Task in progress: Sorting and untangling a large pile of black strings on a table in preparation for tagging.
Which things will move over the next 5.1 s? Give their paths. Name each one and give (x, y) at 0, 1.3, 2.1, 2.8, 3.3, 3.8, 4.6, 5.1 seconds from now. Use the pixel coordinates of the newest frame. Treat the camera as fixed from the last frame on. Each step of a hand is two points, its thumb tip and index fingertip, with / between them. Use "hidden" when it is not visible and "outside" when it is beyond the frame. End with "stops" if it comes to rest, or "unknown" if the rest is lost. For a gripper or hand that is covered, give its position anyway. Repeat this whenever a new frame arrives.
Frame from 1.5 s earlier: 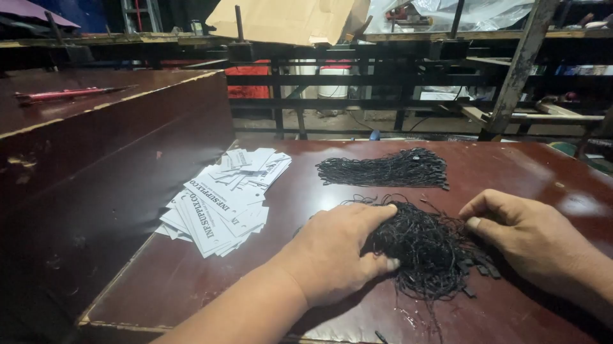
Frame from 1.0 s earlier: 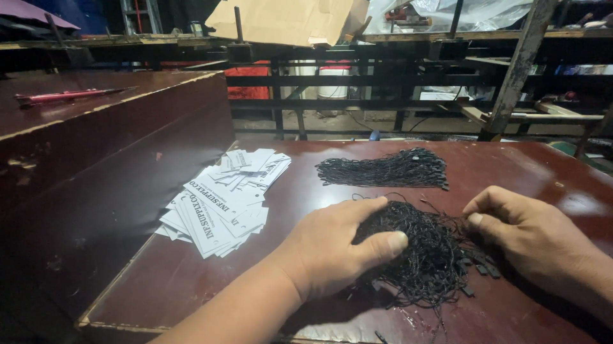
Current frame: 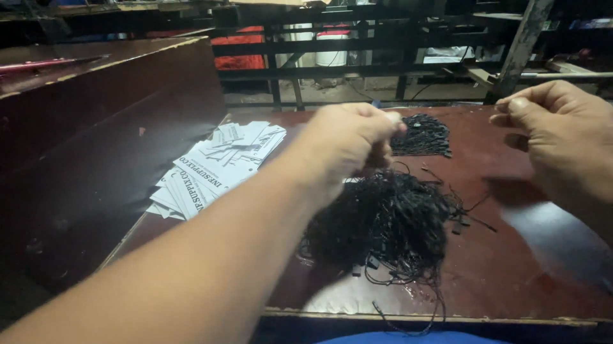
tangled pile of black strings: (381, 225) (381, 225) (381, 225) (398, 217) stops
black tag string: (450, 111) (395, 155) hidden hidden hidden hidden hidden hidden
left hand: (398, 122)/(401, 134) (355, 145)/(333, 151) (373, 182)/(362, 169) (374, 195)/(359, 184) stops
right hand: (515, 97)/(509, 104) (457, 164)/(455, 157) (451, 197)/(434, 191) (468, 185)/(455, 181) (477, 184)/(473, 179) (485, 171)/(474, 169) (480, 172)/(477, 167) (482, 173)/(462, 176)

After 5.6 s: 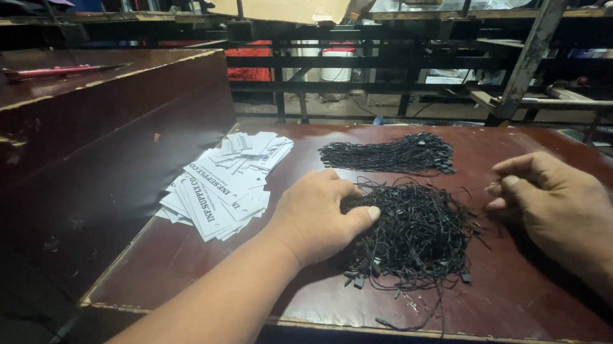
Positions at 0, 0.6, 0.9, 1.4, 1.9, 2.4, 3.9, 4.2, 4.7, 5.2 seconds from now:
black tag string: (477, 186) (467, 178) (465, 169) (416, 171) (388, 179) (388, 175) (379, 177) (392, 177) (396, 171) hidden
left hand: (377, 208)/(361, 198) (434, 169)/(407, 135) (465, 180)/(461, 180) (357, 148)/(359, 167) (346, 179)/(343, 193) (322, 163)/(321, 176) (317, 163)/(323, 162) (371, 169)/(357, 197) (375, 169)/(358, 175) (384, 175)/(371, 166)
right hand: (504, 175)/(494, 173) (503, 152)/(486, 152) (469, 152)/(465, 148) (481, 175)/(474, 175) (435, 194)/(435, 199) (458, 172)/(455, 181) (448, 189)/(430, 182) (439, 189)/(424, 182) (432, 186)/(418, 180) (453, 206)/(441, 205)

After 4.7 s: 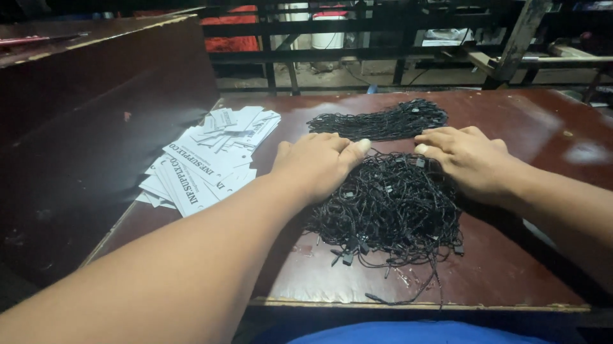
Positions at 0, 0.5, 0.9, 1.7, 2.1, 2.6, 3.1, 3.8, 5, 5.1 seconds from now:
tangled pile of black strings: (385, 205) (385, 205) (393, 209) (393, 212) (393, 209) (393, 209) (402, 205) (403, 203) stops
black tag string: hidden hidden (399, 154) (393, 152) (405, 144) (415, 137) hidden hidden hidden hidden
left hand: (365, 139)/(349, 147) (373, 145)/(361, 136) (392, 173)/(354, 190) (383, 173)/(350, 190) (377, 122)/(359, 165) (375, 121)/(375, 156) (396, 214)/(381, 166) (397, 211)/(379, 167) (401, 219)/(384, 162) (401, 218)/(384, 162)
right hand: (426, 156)/(412, 150) (448, 175)/(436, 175) (426, 158)/(429, 160) (440, 146)/(437, 143) (444, 140)/(426, 139) (480, 139)/(466, 138) (486, 176)/(473, 175) (485, 165)/(490, 177) (486, 167)/(478, 164) (487, 167)/(478, 164)

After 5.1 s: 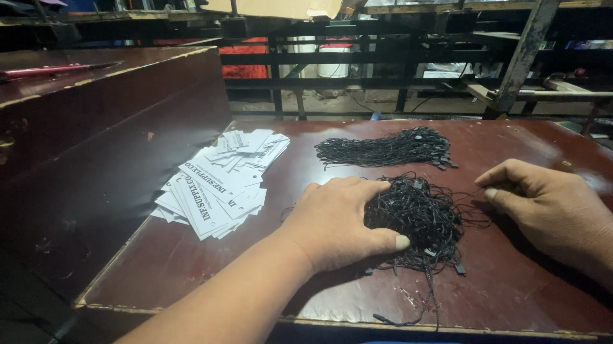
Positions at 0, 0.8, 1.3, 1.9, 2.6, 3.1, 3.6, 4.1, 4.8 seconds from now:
tangled pile of black strings: (407, 222) (407, 240) stops
black tag string: (469, 199) (444, 167) (442, 149) (434, 170) (404, 174) (397, 168) (383, 174) (391, 171) (398, 164)
left hand: (405, 241)/(388, 186) (448, 191)/(444, 195) (413, 160)/(406, 161) (394, 174)/(394, 184) (375, 162)/(374, 171) (356, 155)/(355, 163) (313, 168)/(321, 160) (347, 181)/(340, 168) (334, 144)/(320, 143)
right hand: (487, 194)/(479, 190) (453, 155)/(442, 146) (475, 140)/(466, 140) (479, 170)/(471, 173) (446, 176)/(436, 181) (450, 172)/(438, 173) (480, 176)/(471, 170) (443, 184)/(438, 173) (469, 172)/(465, 160)

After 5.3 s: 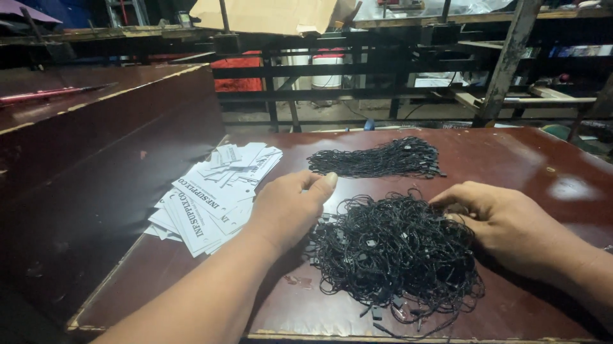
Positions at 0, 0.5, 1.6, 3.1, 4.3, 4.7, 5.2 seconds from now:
left hand: (332, 175)/(329, 197) (328, 175)/(322, 207) (335, 188)/(328, 192) (330, 189)/(325, 193) (329, 190)/(324, 193) (329, 190)/(325, 194) (335, 177)/(329, 198)
right hand: (439, 223)/(427, 213) (451, 210)/(461, 216) (453, 209)/(448, 209) (463, 204)/(448, 200) (459, 205)/(453, 208) (456, 204)/(450, 205) (458, 209)/(455, 203)

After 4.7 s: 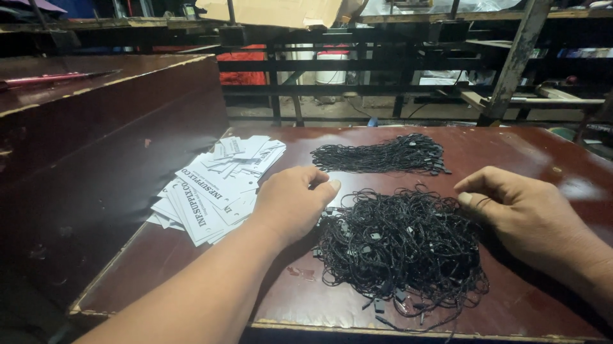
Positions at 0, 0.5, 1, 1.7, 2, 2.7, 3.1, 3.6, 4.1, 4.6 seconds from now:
black tag string: (454, 199) (456, 201) (456, 195) (433, 171) (423, 189) (407, 182) (405, 171) (405, 174) (407, 179) (423, 184)
left hand: (334, 183)/(331, 187) (342, 170)/(334, 192) (351, 182)/(342, 174) (419, 169)/(410, 183) (391, 205)/(382, 214) (369, 181)/(359, 190) (354, 169)/(349, 183) (355, 176)/(349, 189) (356, 171)/(348, 186) (367, 193)/(370, 203)
right hand: (463, 200)/(457, 201) (464, 205)/(462, 200) (468, 195)/(459, 185) (446, 166)/(448, 164) (451, 179)/(453, 186) (447, 186)/(449, 193) (449, 181)/(452, 185) (451, 181)/(456, 187) (451, 181)/(456, 185) (485, 164)/(483, 171)

